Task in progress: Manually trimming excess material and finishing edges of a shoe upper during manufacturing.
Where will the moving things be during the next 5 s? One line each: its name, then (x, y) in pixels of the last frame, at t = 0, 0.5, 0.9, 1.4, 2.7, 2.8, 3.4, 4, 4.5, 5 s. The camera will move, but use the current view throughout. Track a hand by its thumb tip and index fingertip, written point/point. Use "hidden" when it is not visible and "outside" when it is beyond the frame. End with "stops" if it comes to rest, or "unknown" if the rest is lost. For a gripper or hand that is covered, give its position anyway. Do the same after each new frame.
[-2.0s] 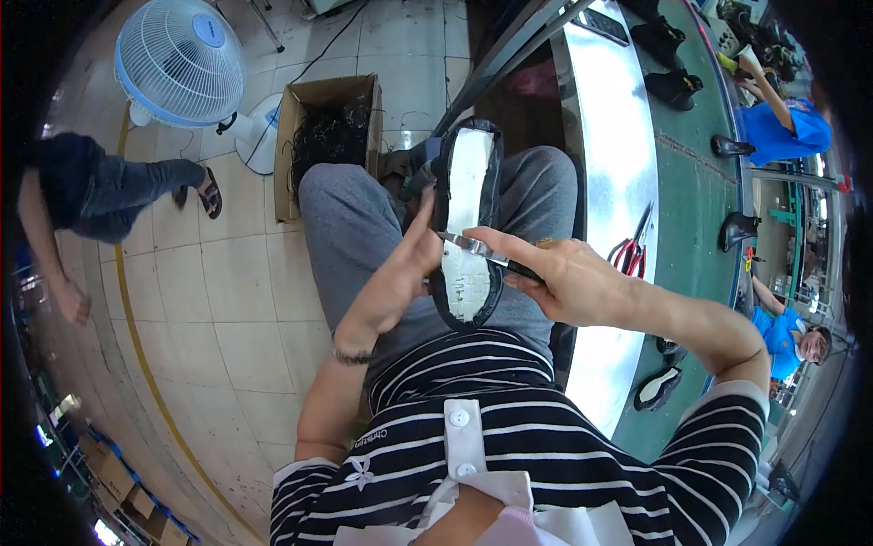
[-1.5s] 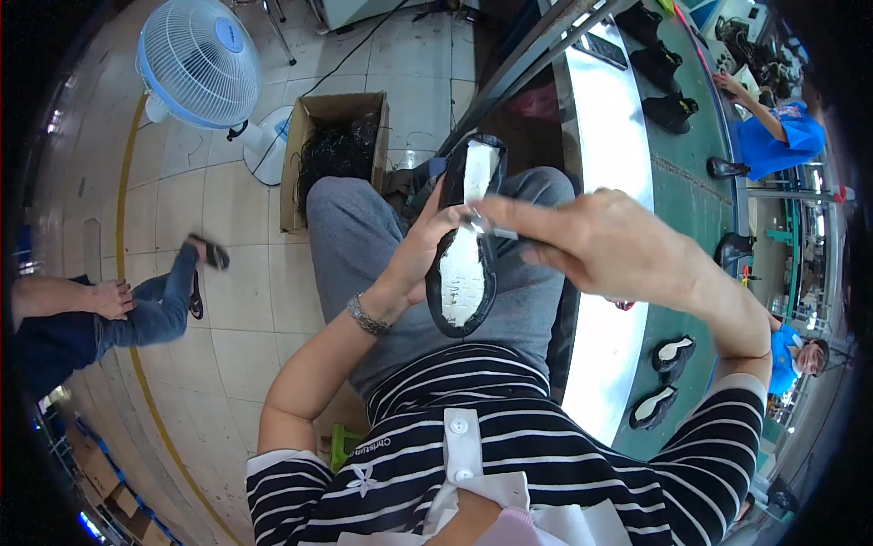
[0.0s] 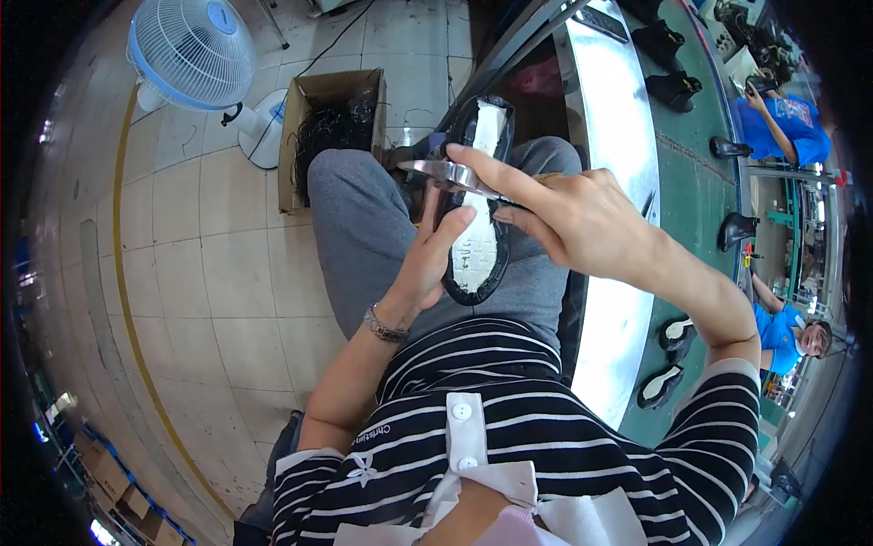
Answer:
black ankle boot with white insole: (479, 205) (480, 196) (476, 202) (472, 202) (676, 216) (693, 223) (692, 239) stops
black ankle boot with white insole: (672, 90) (672, 90) (672, 90) (672, 90) (672, 90) (672, 90) (673, 102) (661, 179) (480, 193) (432, 202)
green-handled lasting pliers: (477, 184) (481, 226) (473, 261) (489, 196) (621, 184) (621, 184) (621, 184) hidden hidden (611, 174)
left hand: (465, 212)/(456, 175) (486, 281)/(485, 209) (478, 284)/(476, 233) (487, 282)/(465, 193) (611, 257)/(595, 242) (599, 249)/(578, 238) (549, 239)/(533, 231) (599, 229)/(612, 114) (484, 272)/(462, 158) (418, 182)/(437, 191)
right hand: (514, 219)/(467, 162) (507, 243)/(455, 188) (519, 271)/(453, 230) (503, 225)/(477, 156) (692, 229)/(697, 224) (698, 232)/(705, 232) (664, 89)/(672, 95) (727, 122)/(719, 144) (596, 135)/(596, 122) (612, 182)/(622, 173)

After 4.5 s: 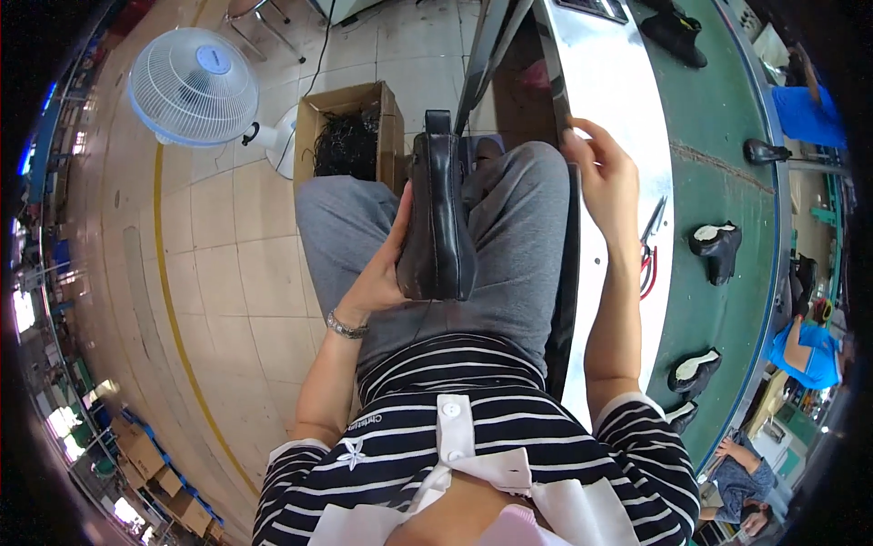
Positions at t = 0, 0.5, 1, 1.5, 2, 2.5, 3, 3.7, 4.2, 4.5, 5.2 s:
black ankle boot with white insole: (436, 218) (385, 231) (425, 217) (429, 216) (437, 219) (438, 217) (433, 215) (426, 215) stops
green-handled lasting pliers: hidden (613, 179) (468, 172) (452, 152) (465, 166) (447, 82) (449, 140) (601, 157) (608, 170) stops
red-handled scissors: (648, 253) (648, 253) (648, 253) (648, 253) (648, 253) (648, 253) (648, 253) (648, 253) (636, 253) (533, 290) (504, 289)
short black string: hidden (354, 212) (427, 178) (431, 183) (433, 185) (433, 181) (426, 176) (409, 174) (412, 168) (414, 168) (422, 161)
left hand: (442, 298)/(410, 186) (358, 218)/(395, 218) (401, 171)/(391, 138) (411, 138)/(421, 121) (416, 145)/(421, 122) (418, 134)/(424, 113) (408, 136)/(414, 111) (413, 116)/(430, 114) (405, 107)/(420, 100) (389, 170)/(374, 144) (411, 170)/(403, 148)
right hand: (568, 140)/(575, 125) (614, 189)/(630, 178) (492, 196)/(480, 148) (450, 176)/(459, 143) (486, 208)/(475, 143) (469, 138)/(458, 57) (486, 180)/(455, 113) (596, 168)/(620, 142) (625, 273)/(636, 272) (561, 338)/(521, 299) (506, 289)/(511, 311)

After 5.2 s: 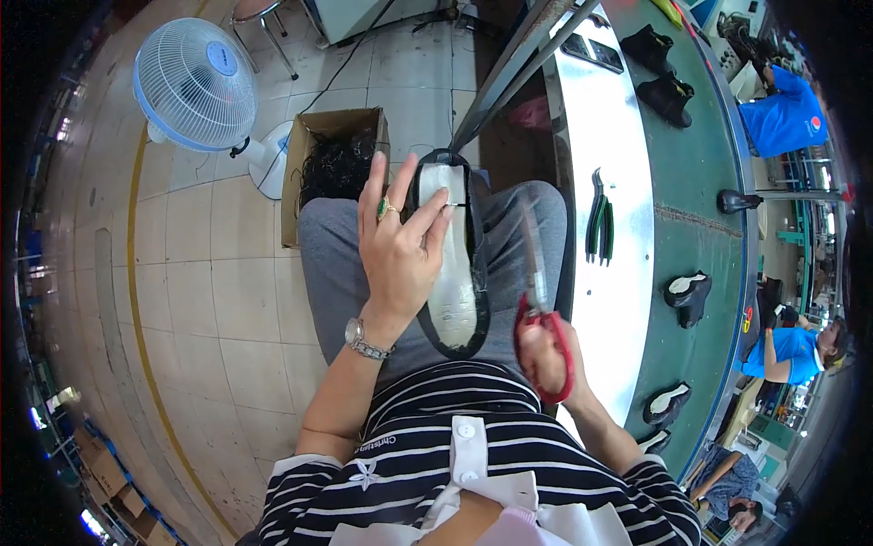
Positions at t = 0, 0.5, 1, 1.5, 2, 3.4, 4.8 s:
black ankle boot with white insole: (452, 255) (446, 253) (486, 243) (510, 159) (515, 177) (500, 177) (486, 171)
green-handled lasting pliers: (599, 217) (599, 217) (598, 204) (608, 222) (577, 204) (587, 160) (510, 158)
red-handled scissors: (540, 328) (625, 288) stops
short black string: (452, 205) (256, 131) hidden hidden hidden hidden hidden
left hand: (439, 212)/(434, 189) (283, 124)/(281, 109) (518, 250)/(527, 206) (522, 126)/(501, 128) (500, 212)/(513, 149) (506, 199)/(517, 161) (467, 203)/(470, 144)
right hand: (521, 327)/(522, 347) (621, 302)/(634, 299) (588, 198)/(610, 192) (598, 215)/(594, 199) (557, 209)/(545, 168) (569, 183)/(591, 126) (515, 194)/(520, 125)

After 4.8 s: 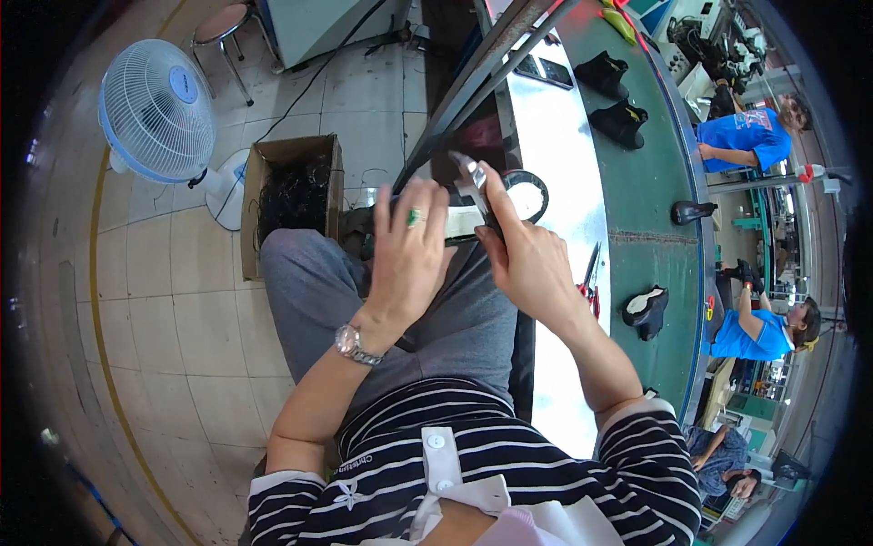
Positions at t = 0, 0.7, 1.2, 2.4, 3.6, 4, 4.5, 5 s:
black ankle boot with white insole: (461, 216) (464, 228) (378, 269) (406, 276) (406, 273) (410, 277) (418, 270) (413, 270)
green-handled lasting pliers: (486, 205) (523, 167) (440, 275) (398, 198) (410, 246) (395, 287) (384, 362) (395, 318)
left hand: (440, 244)/(444, 188) (427, 250)/(414, 158) (346, 257)/(341, 261) (407, 240)/(411, 210) (378, 277)/(395, 248) (412, 306)/(390, 249) (428, 352)/(428, 302) (424, 352)/(425, 313)
right hand: (488, 235)/(493, 168) (524, 192)/(535, 140) (446, 306)/(428, 249) (432, 226)/(381, 176) (441, 272)/(395, 224) (438, 297)/(374, 256) (437, 348)/(353, 330) (453, 334)/(386, 300)

